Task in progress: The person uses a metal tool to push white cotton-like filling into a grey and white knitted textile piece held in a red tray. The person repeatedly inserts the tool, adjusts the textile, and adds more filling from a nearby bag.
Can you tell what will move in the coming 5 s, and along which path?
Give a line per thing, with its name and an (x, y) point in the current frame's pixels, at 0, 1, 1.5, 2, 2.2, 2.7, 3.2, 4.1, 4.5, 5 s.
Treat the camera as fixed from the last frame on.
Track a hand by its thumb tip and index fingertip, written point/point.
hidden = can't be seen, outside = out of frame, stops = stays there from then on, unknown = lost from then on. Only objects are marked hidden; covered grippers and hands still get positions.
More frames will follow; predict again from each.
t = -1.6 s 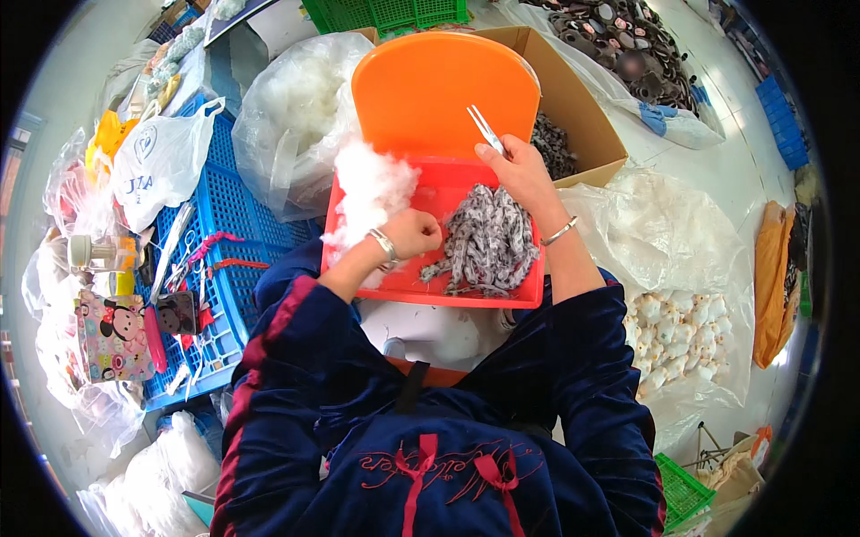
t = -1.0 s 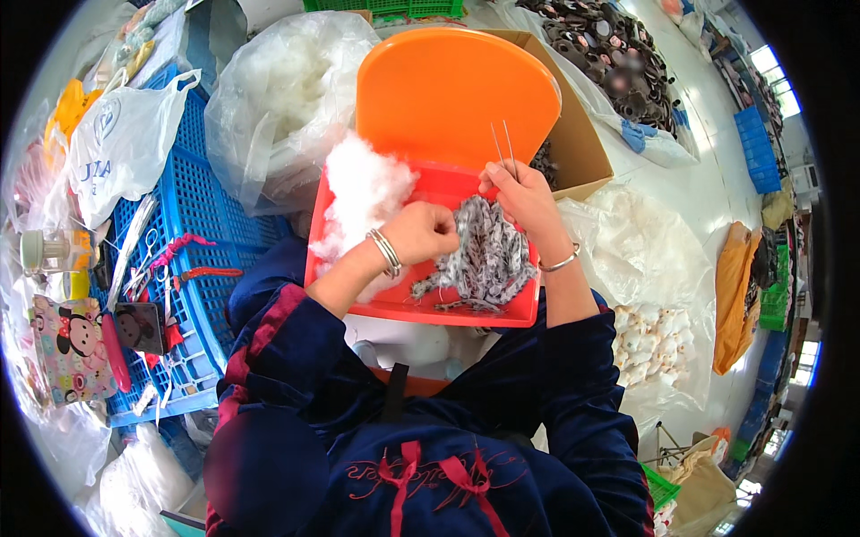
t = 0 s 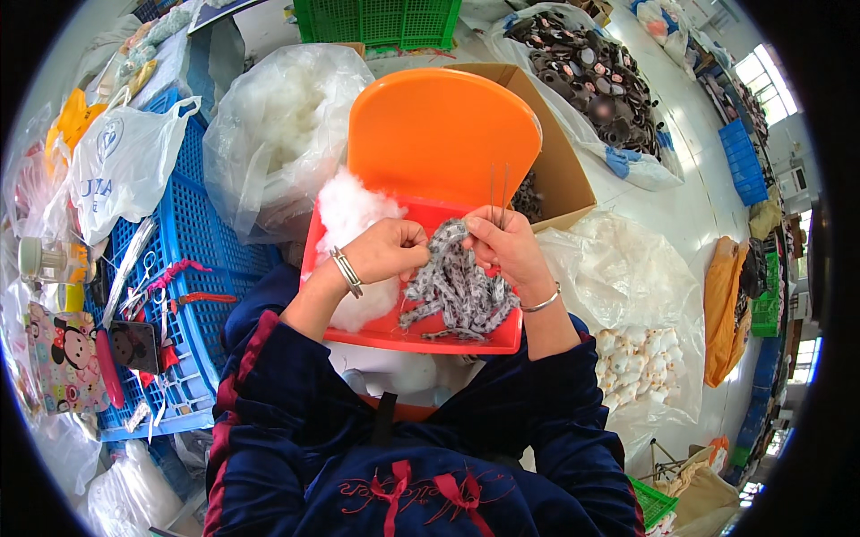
metal tweezers: (499, 199) (473, 213) (441, 224) (442, 226) (441, 227) (442, 228) (442, 237) (438, 240) (437, 242) (415, 237)
grey and white fabric tube: (450, 238) (406, 201) (376, 186) (374, 186) (372, 186) (374, 186) (381, 196) (384, 201) (388, 203) (379, 193)
left hand: (427, 253)/(418, 260) (432, 219)/(432, 232) (409, 207)/(410, 223) (404, 205)/(408, 220) (402, 205)/(408, 219) (400, 214)/(403, 220) (406, 221)/(400, 236) (402, 225)/(391, 240) (406, 228)/(395, 246) (401, 213)/(404, 229)
right hand: (472, 218)/(466, 226) (446, 233)/(443, 235) (457, 239)/(458, 237) (462, 239)/(464, 238) (461, 239)/(464, 239) (462, 240)/(466, 241) (463, 248)/(466, 248) (460, 251)/(464, 250) (457, 252)/(461, 252) (427, 248)/(427, 255)

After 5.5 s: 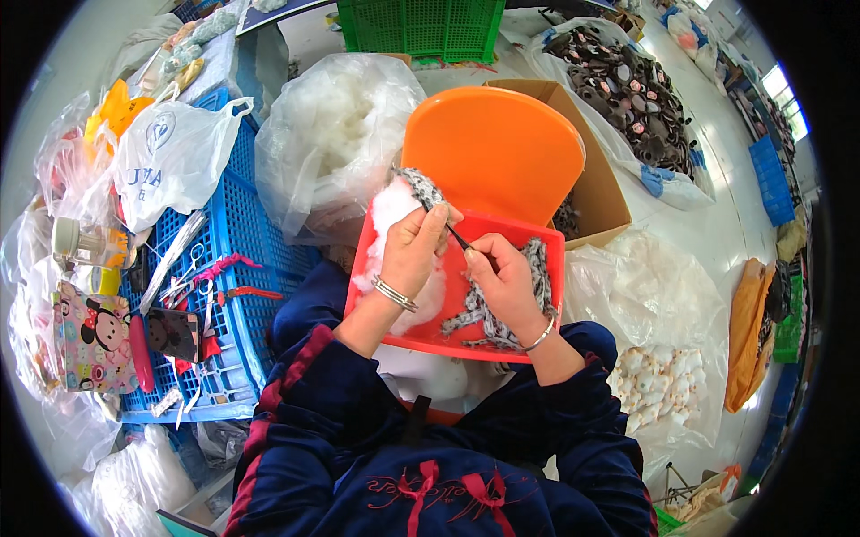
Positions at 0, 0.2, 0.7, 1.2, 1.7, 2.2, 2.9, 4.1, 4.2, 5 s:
metal tweezers: (461, 240) (457, 241) (466, 232) (466, 235) (454, 240) (461, 231) (466, 236) (449, 235) (440, 251) (480, 258)
grey and white fabric tube: (423, 188) (423, 196) (424, 188) (436, 185) (423, 187) (427, 186) (431, 191) (361, 178) (335, 179) (394, 211)
clump of white cotton filling: (392, 228) (392, 228) (392, 228) (392, 228) (392, 228) (392, 228) (392, 228) (421, 295) (422, 295) (455, 296)
left hand: (440, 206)/(456, 223) (440, 208)/(455, 228) (443, 203)/(459, 216) (457, 217)/(469, 232) (434, 206)/(450, 229) (446, 207)/(458, 210) (450, 213)/(446, 233) (384, 195)/(393, 201) (358, 193)/(370, 194) (404, 211)/(422, 220)
right hand: (470, 255)/(470, 259) (463, 257)/(462, 263) (476, 250)/(481, 247) (469, 245)/(468, 253) (462, 254)/(462, 260) (469, 248)/(468, 255) (474, 250)/(475, 253) (441, 271)/(442, 248) (451, 272)/(453, 252) (452, 282)/(449, 274)

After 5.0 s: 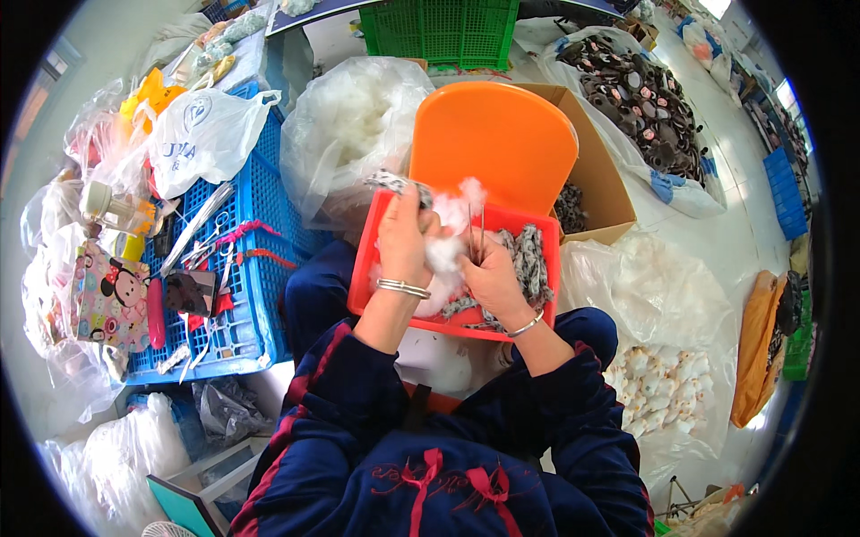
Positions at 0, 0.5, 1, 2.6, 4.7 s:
metal tweezers: (477, 234) (492, 251) (505, 252) (479, 264) (511, 249)
grey and white fabric tube: (399, 185) (378, 186) (408, 187) (432, 203) (444, 221)
clump of white cotton filling: (445, 250) (460, 265) (481, 271) (490, 277) (481, 267)
left hand: (407, 185)/(423, 194) (383, 182)/(405, 188) (417, 186)/(439, 197) (438, 203)/(454, 210) (453, 236)/(467, 245)
right hand: (451, 255)/(449, 248) (461, 279)/(458, 266) (475, 276)/(470, 268) (501, 277)/(503, 271) (485, 280)/(483, 269)

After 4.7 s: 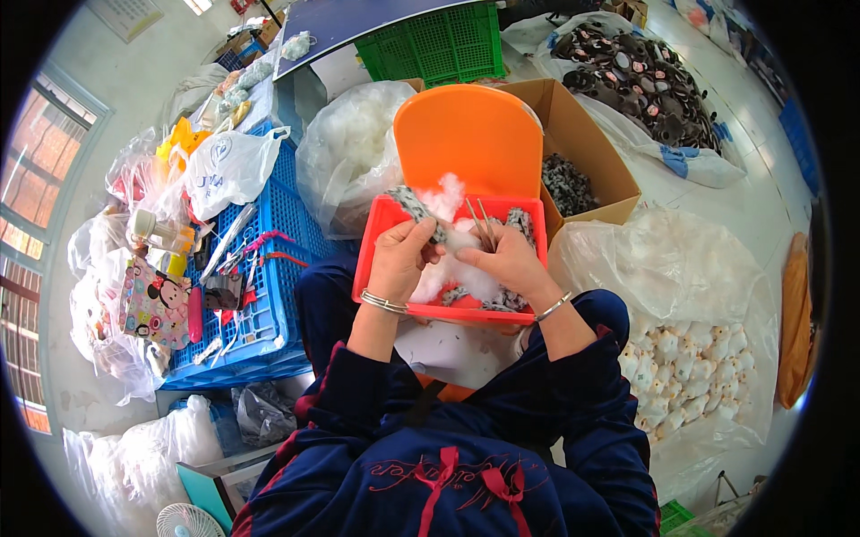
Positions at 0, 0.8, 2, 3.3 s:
metal tweezers: (482, 226) (481, 230) (458, 235) (462, 239)
grey and white fabric tube: (415, 208) (404, 208) (389, 208) (413, 210)
left hand: (425, 220)/(440, 227) (414, 216)/(431, 222) (398, 215)/(402, 234) (424, 219)/(429, 234)
right hand: (460, 256)/(461, 248) (458, 254)/(455, 253) (478, 246)/(484, 243) (477, 248)/(482, 247)

